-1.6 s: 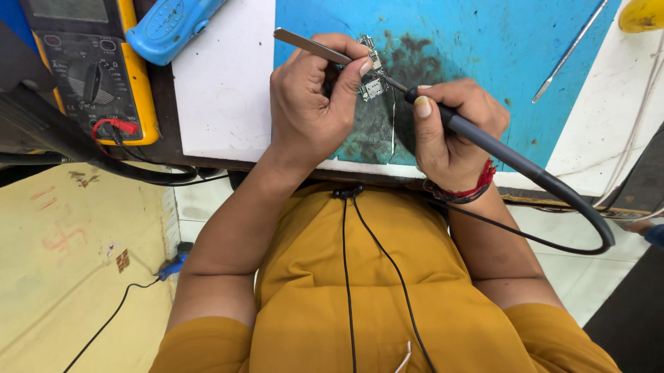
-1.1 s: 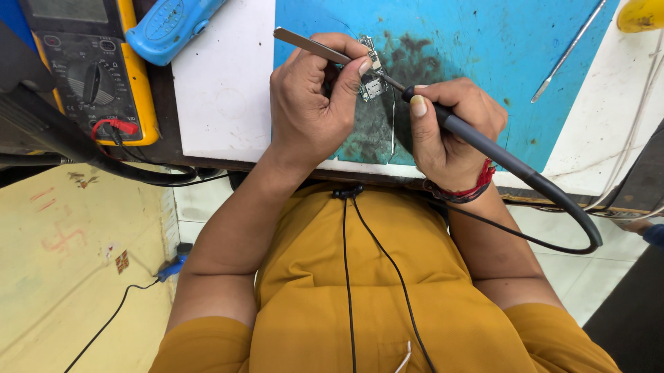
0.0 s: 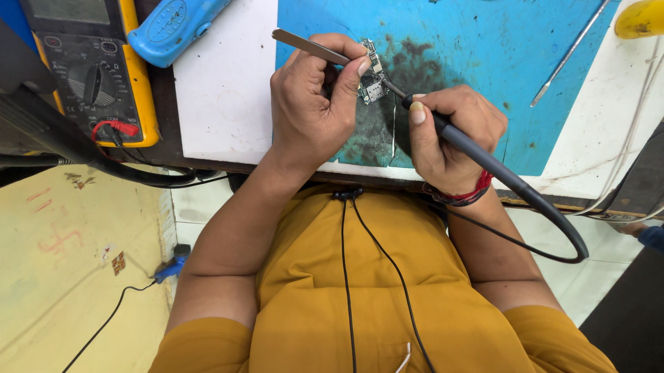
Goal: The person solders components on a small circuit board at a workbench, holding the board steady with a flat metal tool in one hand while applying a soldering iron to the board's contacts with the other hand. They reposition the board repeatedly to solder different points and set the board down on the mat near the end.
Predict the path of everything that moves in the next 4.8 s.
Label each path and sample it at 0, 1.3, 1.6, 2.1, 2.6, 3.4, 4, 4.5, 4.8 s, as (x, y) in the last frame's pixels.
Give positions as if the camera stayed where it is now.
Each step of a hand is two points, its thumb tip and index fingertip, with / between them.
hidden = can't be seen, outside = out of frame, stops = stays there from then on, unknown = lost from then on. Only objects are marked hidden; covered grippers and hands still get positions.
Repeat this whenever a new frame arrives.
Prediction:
soldering iron with grey handle: (462, 141) (460, 146) (460, 147) (467, 135) (464, 155) (462, 156) stops
right hand: (416, 99)/(425, 104) (415, 101)/(424, 106) (417, 102)/(424, 109) (430, 110)/(448, 95) (419, 115)/(428, 121) stops

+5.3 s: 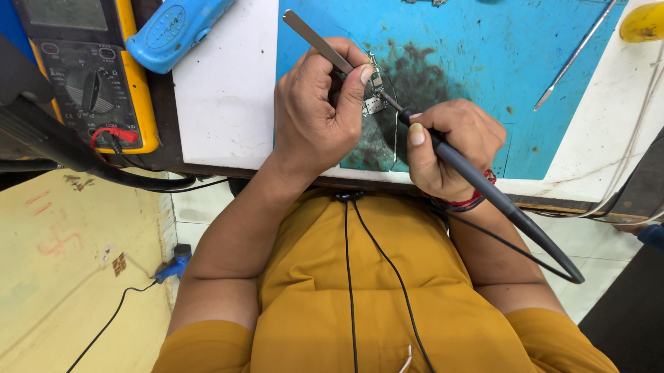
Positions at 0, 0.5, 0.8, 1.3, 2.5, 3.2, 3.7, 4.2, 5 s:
soldering iron with grey handle: (458, 161) (443, 168) (439, 170) (442, 170) (448, 168) stops
right hand: (417, 119)/(424, 123) (408, 131)/(417, 125) (407, 134)/(415, 127) (408, 133)/(417, 128) (414, 125)/(421, 124) stops

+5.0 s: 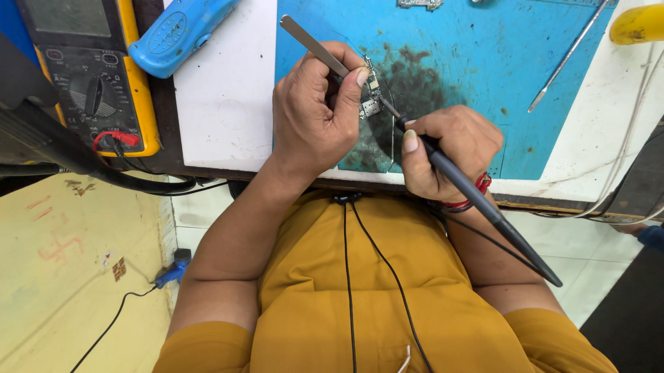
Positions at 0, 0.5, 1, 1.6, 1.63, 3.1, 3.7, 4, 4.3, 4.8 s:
soldering iron with grey handle: (447, 168) (451, 167) (449, 168) (445, 169) (444, 169) (455, 165) (458, 163) (455, 165) (458, 163) (455, 143)
flat metal tweezers: (321, 53) (321, 52) (320, 52) (320, 52) (320, 52) (322, 52) (321, 52) (322, 52) (321, 53) (305, 48)
left hand: (363, 68)/(356, 70) (363, 67)/(356, 69) (362, 68)/(355, 68) (363, 67)/(356, 69) (363, 67)/(356, 69) (363, 67)/(356, 69) (362, 67)/(355, 69) (363, 67)/(356, 69) (362, 67)/(355, 69) (354, 60)/(347, 52)
right hand: (412, 127)/(419, 129) (413, 125)/(421, 127) (413, 125)/(420, 127) (410, 127)/(417, 127) (410, 126)/(417, 127) (415, 124)/(422, 126) (416, 122)/(422, 126) (416, 123)/(424, 127) (419, 122)/(424, 126) (429, 97)/(432, 80)

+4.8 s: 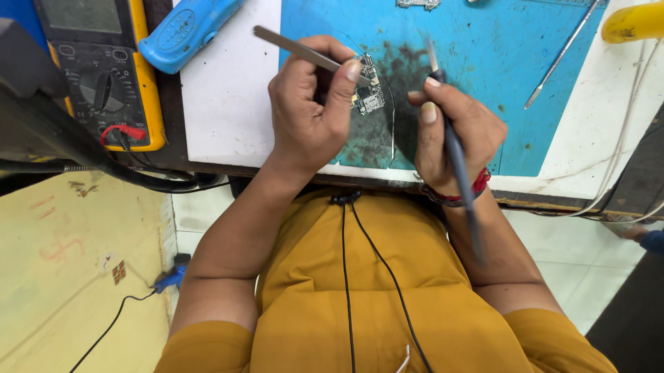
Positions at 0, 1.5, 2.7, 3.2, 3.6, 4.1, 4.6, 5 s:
soldering iron with grey handle: (453, 145) (451, 131) (459, 141) (457, 153) (461, 155) (462, 153) (463, 153) (457, 156)
flat metal tweezers: (307, 54) (295, 104) (286, 118) (308, 83) stops
left hand: (355, 65)/(348, 58) (335, 96)/(332, 87) (331, 109)/(324, 92) (356, 84)/(347, 80) stops
right hand: (428, 101)/(430, 85) (416, 99)/(432, 84) (408, 117)/(431, 97) (413, 117)/(422, 123) stops

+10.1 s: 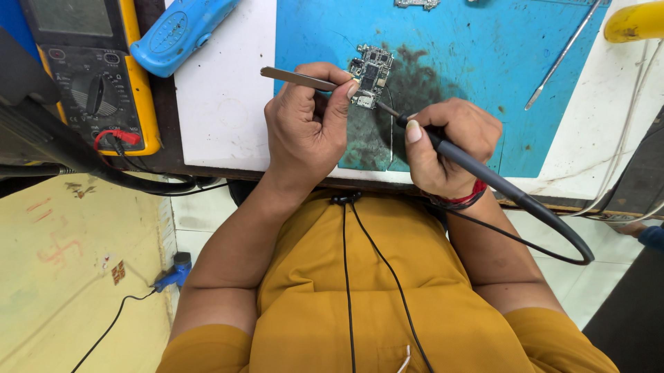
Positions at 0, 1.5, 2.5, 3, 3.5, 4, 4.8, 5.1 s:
flat metal tweezers: (305, 81) (320, 88) stops
left hand: (353, 81)/(346, 81) (362, 91)/(353, 87) stops

